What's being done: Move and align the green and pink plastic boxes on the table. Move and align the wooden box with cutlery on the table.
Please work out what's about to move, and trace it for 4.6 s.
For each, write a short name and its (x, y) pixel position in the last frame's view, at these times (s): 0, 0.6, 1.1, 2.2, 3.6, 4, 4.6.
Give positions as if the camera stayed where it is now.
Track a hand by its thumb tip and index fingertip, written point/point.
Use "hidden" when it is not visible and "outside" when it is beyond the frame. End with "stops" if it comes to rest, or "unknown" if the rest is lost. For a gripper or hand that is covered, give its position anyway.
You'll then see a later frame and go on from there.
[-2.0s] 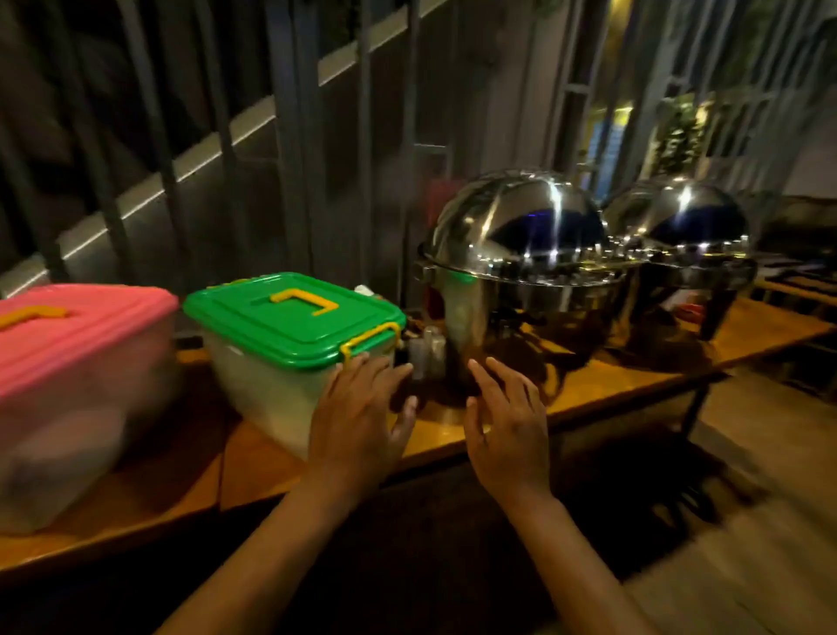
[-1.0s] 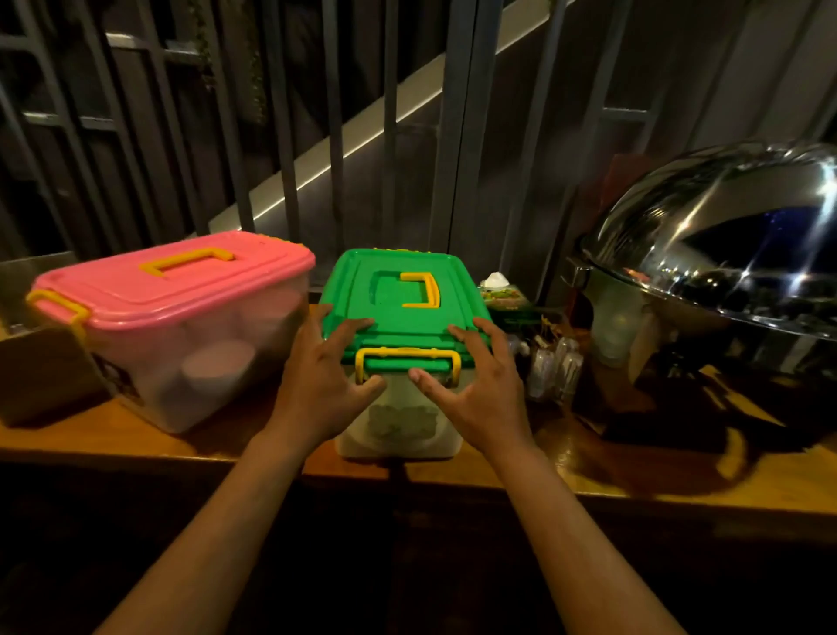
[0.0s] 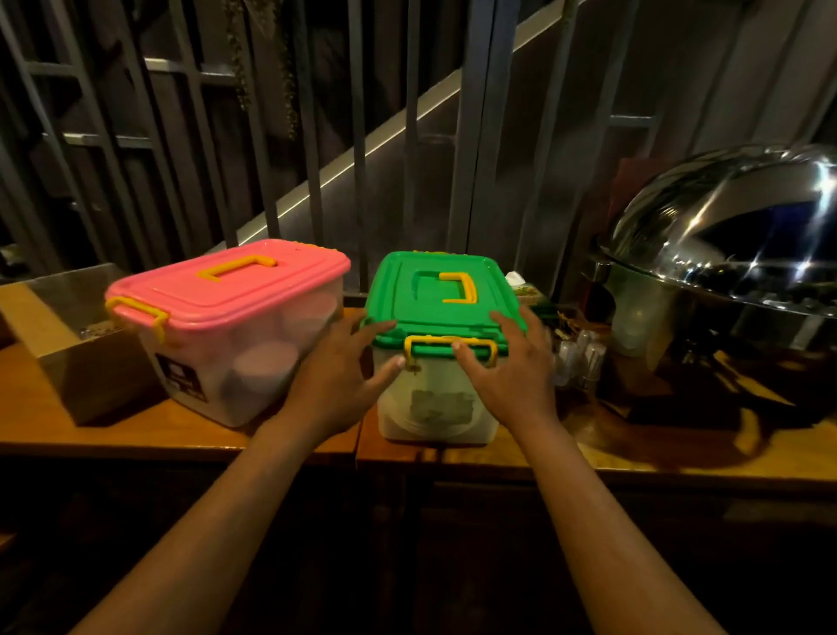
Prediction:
plastic box with pink lid: (233, 325) (212, 316) (243, 322) (309, 333) stops
wooden box of black chopsticks: (79, 343) (79, 343) (79, 343) (79, 343) (95, 345) (108, 345) (141, 353)
left hand: (401, 360)/(393, 322) (119, 304)/(125, 290) (177, 299)/(170, 280) (82, 333)/(94, 319) (46, 327)/(52, 311) (21, 361)/(43, 311) (4, 309)/(13, 289)
right hand: (459, 345)/(493, 316) (122, 340)/(160, 300) (228, 348)/(244, 315) (140, 345)/(149, 319) (99, 325)/(93, 331) (113, 300)/(140, 293) (75, 334)/(132, 305)

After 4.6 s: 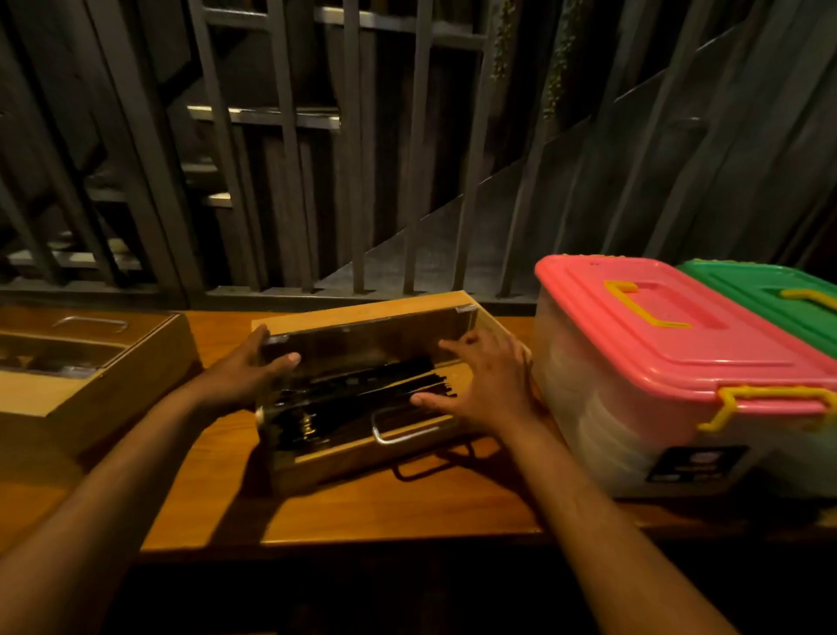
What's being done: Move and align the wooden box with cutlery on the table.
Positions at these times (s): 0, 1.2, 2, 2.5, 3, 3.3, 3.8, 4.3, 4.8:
wooden box of black chopsticks: (386, 390) (444, 389) (415, 386) stops
wooden box of metal ladles: (79, 386) (79, 386) outside outside outside outside (36, 385) (73, 382) (200, 380)
left hand: (299, 357)/(277, 324) (319, 372)/(323, 360) (129, 393)/(98, 328) (1, 448)/(37, 380) outside outside outside outside outside/(7, 312)
right hand: (418, 390)/(438, 342) (474, 412)/(501, 357) (185, 406)/(185, 390) (135, 333)/(153, 316) outside/(17, 378) outside (44, 335)/(70, 308) outside/(65, 345) (112, 409)/(158, 361)

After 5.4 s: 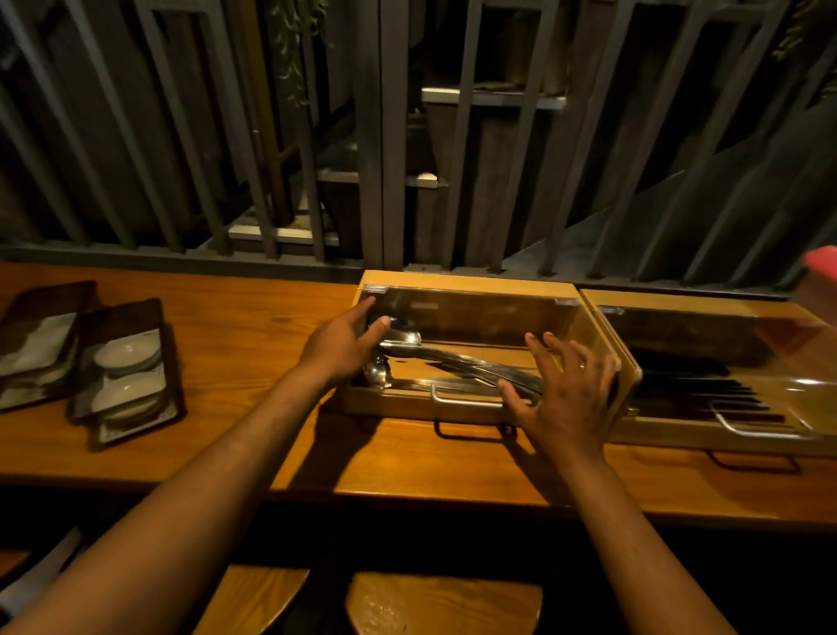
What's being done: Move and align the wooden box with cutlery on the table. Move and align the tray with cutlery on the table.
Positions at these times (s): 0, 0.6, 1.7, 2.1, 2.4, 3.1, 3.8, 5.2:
wooden box of metal ladles: (481, 351) (526, 338) stops
dark tray with small white dishes: (128, 371) (128, 371) (246, 365) (253, 356) (286, 351) (321, 354) stops
dark tray with white spoons: (37, 347) (37, 347) (37, 347) (37, 347) (37, 347) (35, 342) (108, 344) (118, 345)
left hand: (384, 317)/(370, 293) (96, 414)/(104, 388) (180, 369)/(186, 343) (184, 385)/(198, 350) (215, 376)/(226, 345) outside outside outside
right hand: (504, 380)/(533, 338) (216, 403)/(218, 367) (251, 365)/(244, 326) (259, 390)/(269, 338) (275, 394)/(293, 339) (42, 363)/(52, 339) (45, 367)/(83, 339) (38, 355)/(54, 318)

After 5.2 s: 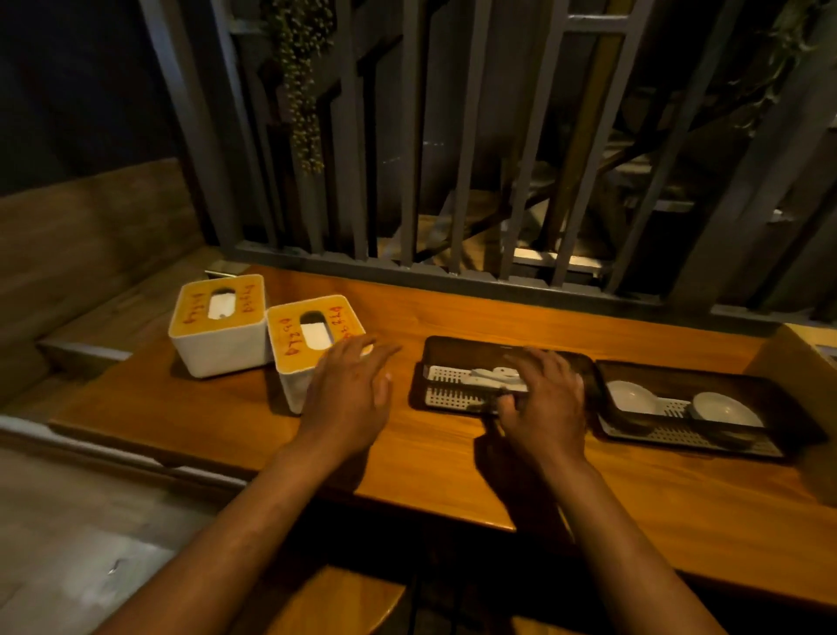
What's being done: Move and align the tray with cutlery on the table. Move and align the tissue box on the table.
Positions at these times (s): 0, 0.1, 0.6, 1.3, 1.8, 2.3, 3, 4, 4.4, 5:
white tissue box with orange lid: (316, 347) (323, 344) (335, 347) (374, 343) (375, 346) (375, 346) (375, 346) (375, 346) (368, 343) (376, 320)
white tissue box with orange lid: (222, 325) (222, 325) (222, 325) (222, 325) (229, 317) (242, 313) (303, 263) (319, 255) stops
left hand: (386, 369)/(395, 334) (313, 347)/(325, 319) (263, 342)/(278, 307) (302, 367)/(312, 319) (195, 333)/(198, 305) (185, 303)/(203, 282) (265, 264)/(271, 240) (279, 269)/(290, 250) (322, 354)/(334, 328) (336, 340)/(344, 305)
right hand: (504, 397)/(508, 357) (447, 382)/(450, 346) (285, 380)/(305, 356) (370, 370)/(385, 332) (218, 336)/(223, 299) (194, 328)/(206, 298) (296, 288)/(308, 251) (312, 276)/(313, 250) (361, 356)/(369, 338) (374, 356)/(384, 313)

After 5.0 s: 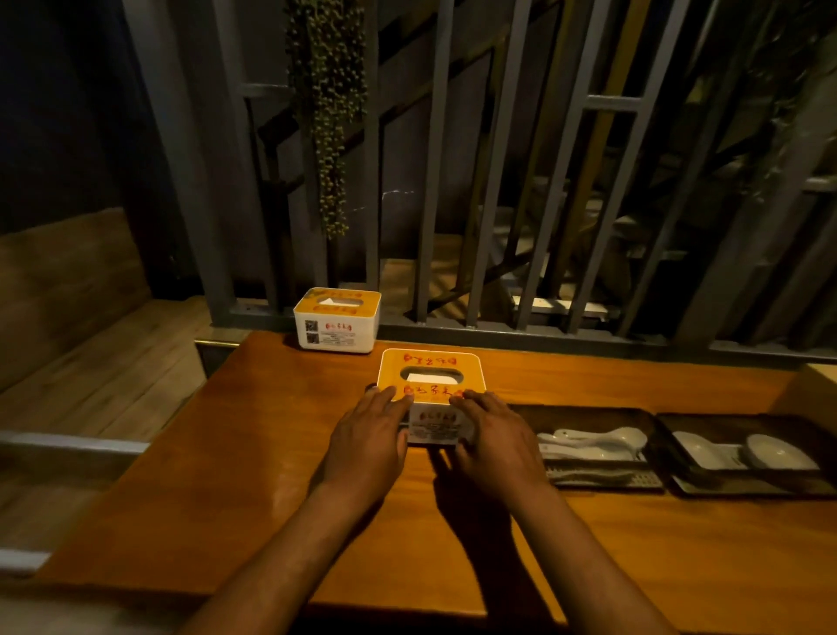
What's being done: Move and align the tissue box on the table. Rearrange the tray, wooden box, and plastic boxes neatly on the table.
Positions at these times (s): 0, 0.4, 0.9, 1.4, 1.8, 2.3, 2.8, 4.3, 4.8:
dark tray with small white dishes: (745, 454) (745, 454) (745, 454) (745, 454) (745, 454) (745, 454) (745, 454) (738, 451) (712, 433)
dark tray with white spoons: (586, 448) (586, 448) (586, 448) (586, 448) (570, 439) (552, 417) (521, 362) (510, 339) (510, 339)
white tissue box with orange lid: (432, 393) (419, 336) (416, 323) stops
left hand: (409, 425)/(410, 384) (395, 358)/(398, 322) (391, 354)/(396, 309) (477, 402)/(482, 368) (582, 473)/(576, 431) (548, 448)/(542, 399) (512, 391)/(508, 344) (759, 480)/(745, 438) (741, 482)/(727, 429)
right hand: (452, 439)/(455, 389) (426, 371)/(435, 329) (416, 355)/(428, 316) (487, 394)/(481, 366) (619, 464)/(608, 438) (602, 462)/(591, 406) (544, 394)/(544, 349) (781, 471)/(758, 440) (799, 500)/(779, 430)

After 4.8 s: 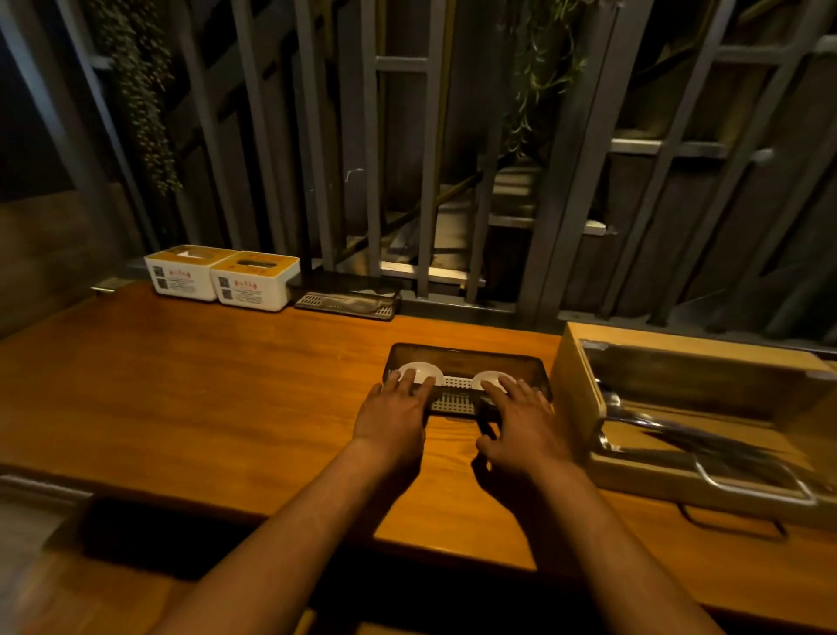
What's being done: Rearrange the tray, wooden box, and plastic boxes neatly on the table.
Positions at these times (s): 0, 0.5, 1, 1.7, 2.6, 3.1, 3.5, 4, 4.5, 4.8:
wooden box of metal ladles: (700, 422) (700, 422) (700, 422) (700, 422) (642, 387) (612, 341) (607, 336) stops
dark tray with small white dishes: (464, 382) (453, 320) (447, 304) (462, 310) stops
left hand: (427, 416)/(433, 370) (426, 345)/(427, 305) (427, 337)/(429, 294) (591, 393)/(590, 361) (650, 408)/(654, 357) (593, 343)/(599, 302) (590, 339)/(593, 299) (727, 353)/(711, 326) outside outside
right hand: (476, 436)/(486, 375) (459, 358)/(469, 311) (459, 342)/(466, 300) (625, 389)/(620, 361) (725, 420)/(727, 357) (652, 352)/(659, 306) (645, 345)/(651, 300) (741, 354)/(731, 324) outside outside

